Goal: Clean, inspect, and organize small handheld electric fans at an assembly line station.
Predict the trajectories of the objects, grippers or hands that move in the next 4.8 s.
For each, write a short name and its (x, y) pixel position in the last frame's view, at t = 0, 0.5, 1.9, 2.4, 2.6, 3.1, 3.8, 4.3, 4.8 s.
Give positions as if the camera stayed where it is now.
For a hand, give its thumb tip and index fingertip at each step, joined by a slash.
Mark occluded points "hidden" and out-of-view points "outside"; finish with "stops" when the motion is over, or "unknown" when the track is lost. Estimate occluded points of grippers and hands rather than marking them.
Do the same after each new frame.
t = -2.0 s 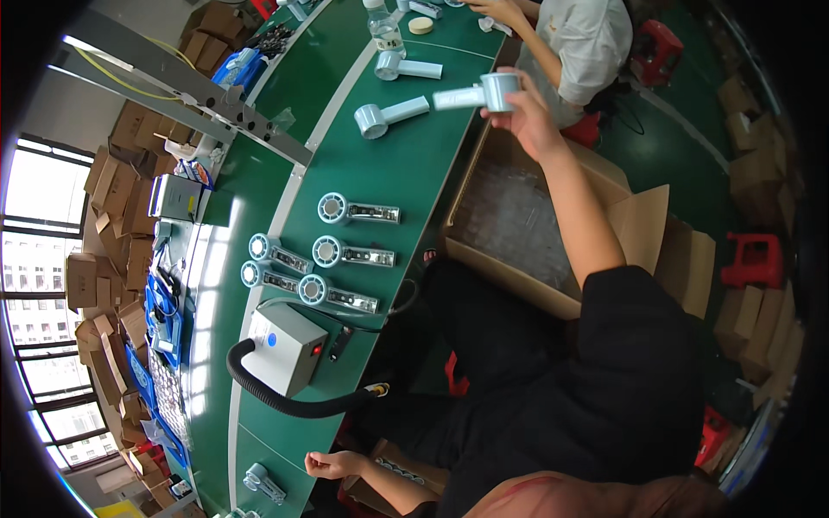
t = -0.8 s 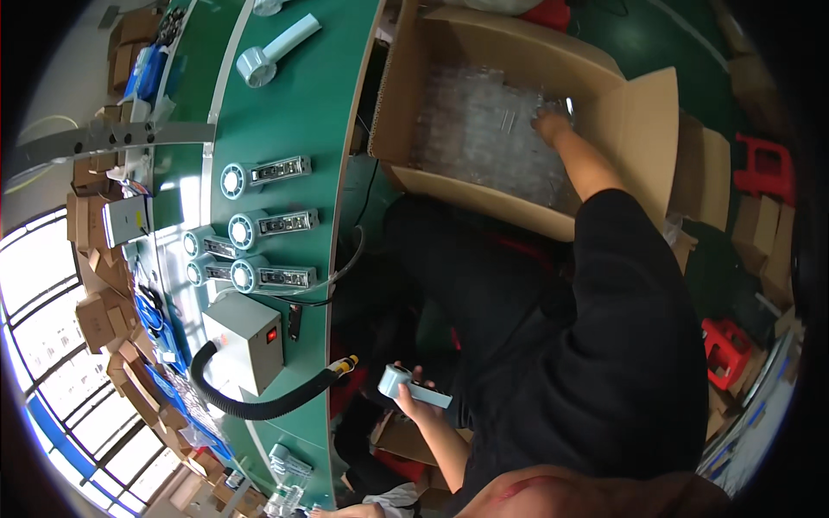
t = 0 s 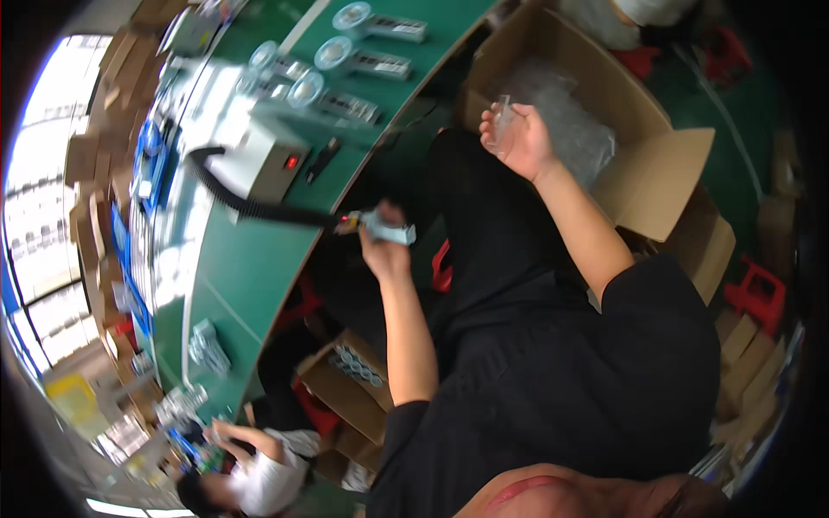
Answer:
light blue handheld fan: (386, 228) (370, 340) (318, 397) (323, 340) (328, 353) (430, 370) (478, 341) (456, 276) outside
clear plastic handle cover: (503, 123) (391, 200) (398, 308) (358, 330) (361, 329) (464, 324) (513, 287) (482, 273) outside
left hand: (363, 223)/(365, 213) (349, 340)/(346, 324) (339, 396)/(292, 405) (291, 356)/(290, 328) (298, 352)/(311, 317) (383, 334)/(414, 342) (427, 302)/(458, 313) (409, 234)/(448, 250) (293, 261)/(299, 261)
right hand: (515, 107)/(498, 108) (369, 203)/(368, 212) (378, 282)/(380, 308) (342, 319)/(352, 349) (336, 314)/(339, 349) (429, 310)/(446, 325) (503, 264)/(499, 288) (475, 253)/(474, 258) (442, 6)/outside

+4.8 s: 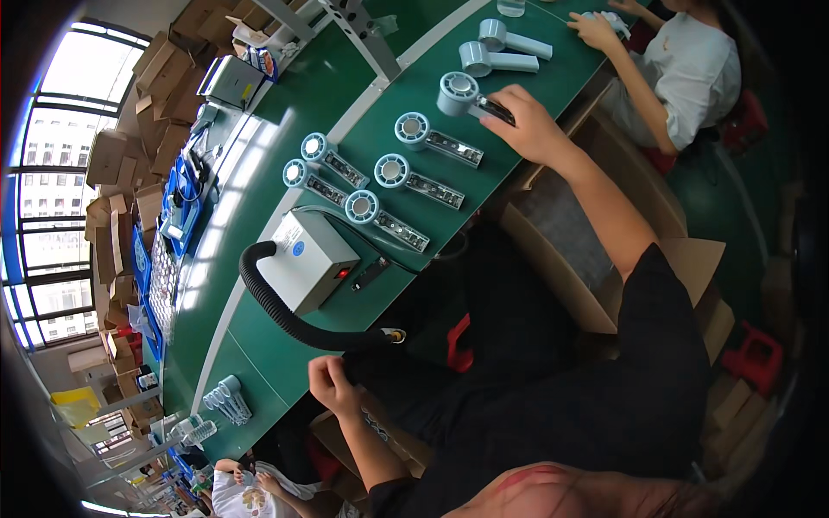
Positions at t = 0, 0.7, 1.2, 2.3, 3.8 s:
light blue handheld fan: (473, 98) (448, 101) stops
light blue handheld fan: (512, 40) (502, 35) (513, 169) (420, 358) (436, 373)
clear plastic handle cover: (496, 110) (467, 109) stops
left hand: (332, 363)/(336, 362) (312, 350)/(307, 349) (442, 364)/(412, 352) (405, 338)/(416, 326) (422, 357)/(426, 341)
right hand: (485, 125)/(485, 107) (510, 45)/(517, 34) (516, 189)/(513, 159) (517, 284)/(519, 289) (596, 215)/(588, 217)

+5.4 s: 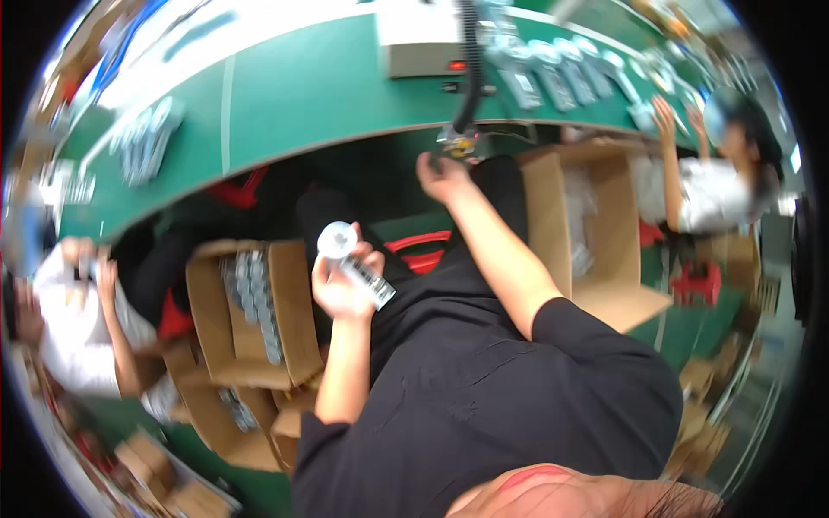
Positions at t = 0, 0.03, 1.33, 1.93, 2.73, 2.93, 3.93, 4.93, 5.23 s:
light blue handheld fan: (352, 260) (348, 266) (282, 271) (287, 259) (293, 242) (321, 235) (412, 316) (462, 288) (473, 253)
clear plastic handle cover: (438, 166) (433, 164) (359, 256) (402, 260) (344, 251) (349, 245) (443, 300) (496, 287) (502, 251)
left hand: (328, 247)/(353, 220) (321, 258)/(344, 231) (242, 282)/(252, 241) (241, 282)/(243, 234) (253, 258)/(245, 212) (271, 225)/(290, 195) (361, 262)/(400, 285) (457, 239)/(472, 258) (461, 188)/(479, 218)
right hand: (442, 153)/(437, 155) (438, 152)/(433, 154) (375, 267)/(365, 216) (408, 247)/(392, 214) (385, 243)/(373, 265) (381, 252)/(372, 275) (473, 308)/(459, 298) (503, 271)/(488, 274) (503, 258)/(489, 253)

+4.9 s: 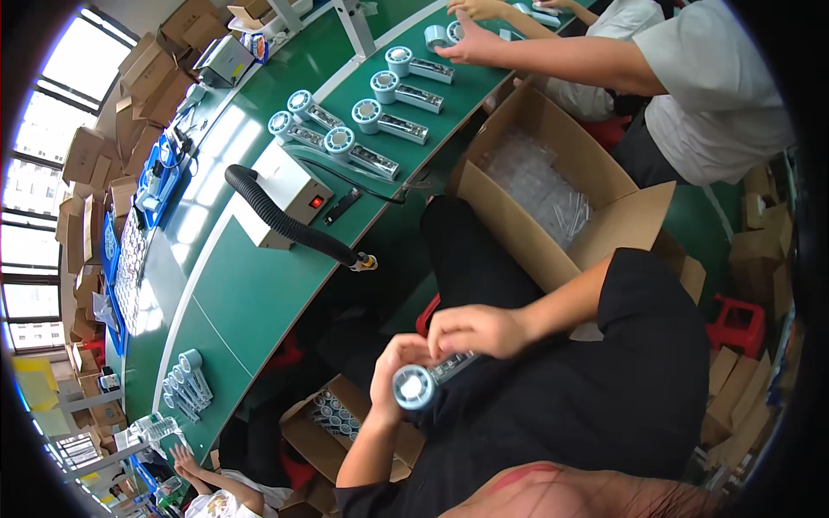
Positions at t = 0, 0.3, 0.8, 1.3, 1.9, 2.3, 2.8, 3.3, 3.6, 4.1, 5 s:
light blue handheld fan: (430, 378) (428, 343) (376, 8) outside (411, 24) stops
light blue handheld fan: (439, 39) (439, 39) (439, 39) (439, 39) (439, 39) (446, 22) (388, 283) (385, 325) (393, 325) (399, 316) (398, 304)
clear plastic handle cover: (453, 364) (448, 326) (369, 25) outside (422, 14) (422, 14) (422, 14) (422, 14) (422, 14) (422, 14) hidden
clear plastic handle cover: hidden hidden hidden hidden hidden hidden (518, 25) (504, 16) (497, 12) (488, 6) hidden
left hand: (396, 355)/(430, 346) (384, 304)/(422, 304) (278, 306)/(276, 303) (285, 308)/(281, 305) (281, 311)/(274, 308) (263, 327)/(262, 323) (399, 281)/(371, 266) (383, 312)/(378, 305) (392, 311)/(387, 306) (399, 300)/(395, 298) (403, 285)/(402, 282)
right hand: (449, 351)/(442, 357) (454, 330)/(446, 328) (391, 11)/(387, 21) (437, 1)/outside (470, 41)/(462, 38) (466, 39)/(470, 26) (421, 289)/(411, 258) (504, 73)/(511, 51) (515, 36)/(524, 25) (503, 18)/(501, 7) (688, 212)/(702, 214)

